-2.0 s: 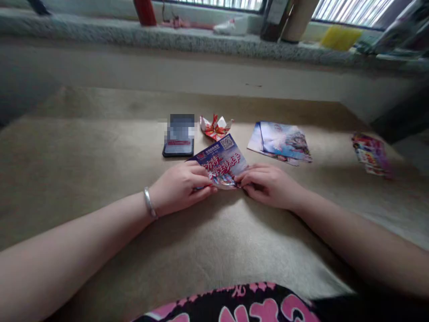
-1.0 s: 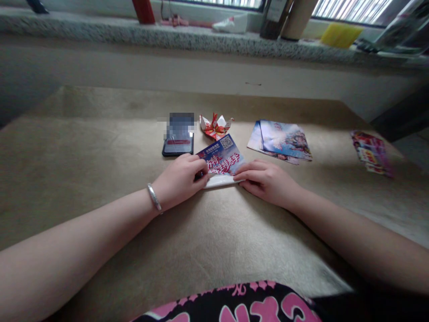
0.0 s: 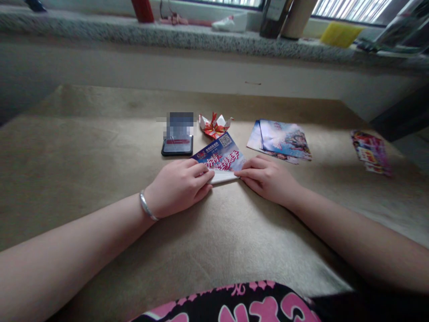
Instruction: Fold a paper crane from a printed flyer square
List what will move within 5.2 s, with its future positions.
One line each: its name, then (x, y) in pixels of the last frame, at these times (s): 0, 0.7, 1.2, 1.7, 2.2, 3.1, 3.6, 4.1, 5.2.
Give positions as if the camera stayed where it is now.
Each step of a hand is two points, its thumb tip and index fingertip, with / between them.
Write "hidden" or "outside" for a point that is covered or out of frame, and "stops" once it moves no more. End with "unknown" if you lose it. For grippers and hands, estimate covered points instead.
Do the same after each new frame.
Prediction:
left hand: (212, 186)/(214, 177) (212, 185)/(213, 176) (213, 186)/(218, 176) (214, 188)/(221, 176) (216, 192)/(224, 177) (217, 200)/(229, 180) (216, 200)/(230, 181) (215, 198)/(228, 183) (214, 199)/(226, 184)
right hand: (242, 178)/(234, 176) (242, 178)/(233, 176) (243, 178)/(239, 179) (243, 179)/(238, 179) (243, 181)/(232, 181) (243, 182)/(231, 181) (243, 183)/(231, 184) (253, 180)/(236, 182) (268, 174)/(252, 179)

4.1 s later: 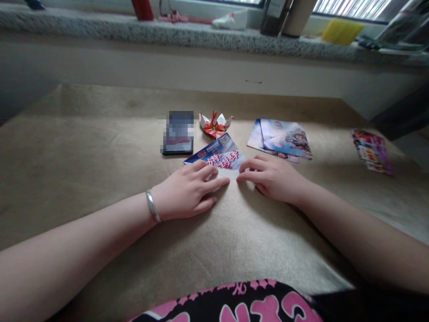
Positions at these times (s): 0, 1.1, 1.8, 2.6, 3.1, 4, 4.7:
left hand: (217, 197)/(229, 182) (215, 198)/(227, 183) (214, 199)/(226, 183) (216, 198)/(228, 182) (216, 197)/(228, 182) (212, 192)/(221, 187) (202, 187)/(213, 191)
right hand: (254, 179)/(237, 181) (269, 172)/(253, 178) (273, 171)/(258, 178) (252, 183)/(236, 183) (247, 184)/(230, 184) (249, 184)/(232, 184) (251, 183)/(234, 184)

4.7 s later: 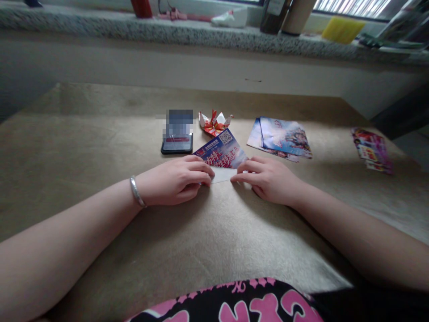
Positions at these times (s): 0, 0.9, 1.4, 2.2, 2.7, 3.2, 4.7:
printed flyer square with blue QR-code banner: (221, 157) (221, 159) (221, 158) (222, 159) (222, 159) (235, 174) (231, 172)
left hand: (201, 184)/(211, 189) (193, 183)/(201, 193) (203, 187)/(215, 189) (204, 184)/(204, 189) (206, 184)/(214, 182) (209, 181)/(214, 184) (214, 203)/(226, 176)
right hand: (250, 181)/(233, 182) (252, 181)/(234, 182) (241, 185)/(226, 183) (266, 171)/(253, 179) (269, 166)/(258, 171) (257, 168)/(243, 165) (246, 189)/(240, 187)

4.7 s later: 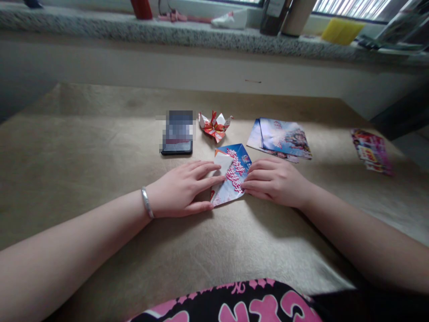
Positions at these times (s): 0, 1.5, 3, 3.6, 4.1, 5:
printed flyer square with blue QR-code banner: (232, 174) (242, 172) (237, 164) (240, 160) (238, 158) (234, 159)
left hand: (215, 206)/(227, 178) (211, 190)/(224, 185) (213, 192)/(230, 183) (210, 192)/(226, 186) (212, 197)/(227, 188) (213, 194)/(228, 187)
right hand: (247, 191)/(241, 189) (242, 180)/(249, 182) (236, 181)/(232, 178) (236, 183)/(226, 182) (237, 179)/(228, 177) (231, 175)/(235, 175)

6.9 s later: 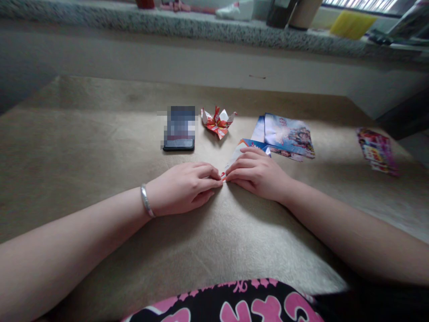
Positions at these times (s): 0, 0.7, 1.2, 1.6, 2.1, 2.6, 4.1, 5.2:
left hand: (213, 190)/(224, 186) (209, 189)/(217, 193) (212, 191)/(227, 187) (216, 191)/(225, 187) (218, 193)/(227, 185) (212, 192)/(221, 188) (210, 187)/(222, 179) (210, 186)/(219, 182)
right hand: (231, 180)/(226, 182) (233, 183)/(225, 184) (233, 182)/(225, 185) (236, 180)/(227, 183) (236, 180)/(229, 182) (239, 180)/(230, 184) (237, 183)/(224, 180) (241, 180)/(229, 181)

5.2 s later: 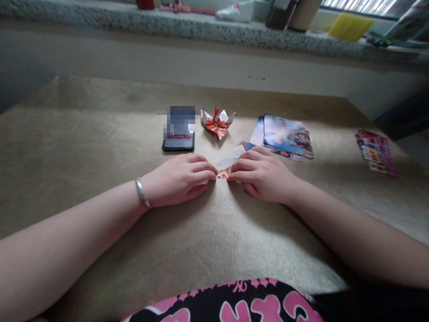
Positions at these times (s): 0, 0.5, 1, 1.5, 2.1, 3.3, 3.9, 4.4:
left hand: (209, 185)/(217, 181) (206, 184)/(212, 183) (205, 176)/(219, 175) (205, 179)/(214, 177) (203, 178)/(207, 178) (198, 177)/(204, 177) stops
right hand: (239, 179)/(227, 180) (248, 177)/(236, 181) (241, 179)/(229, 178) (247, 178)/(234, 179) (253, 177)/(240, 180) (268, 175)/(260, 186) (261, 179)/(248, 181) (264, 175)/(261, 183)

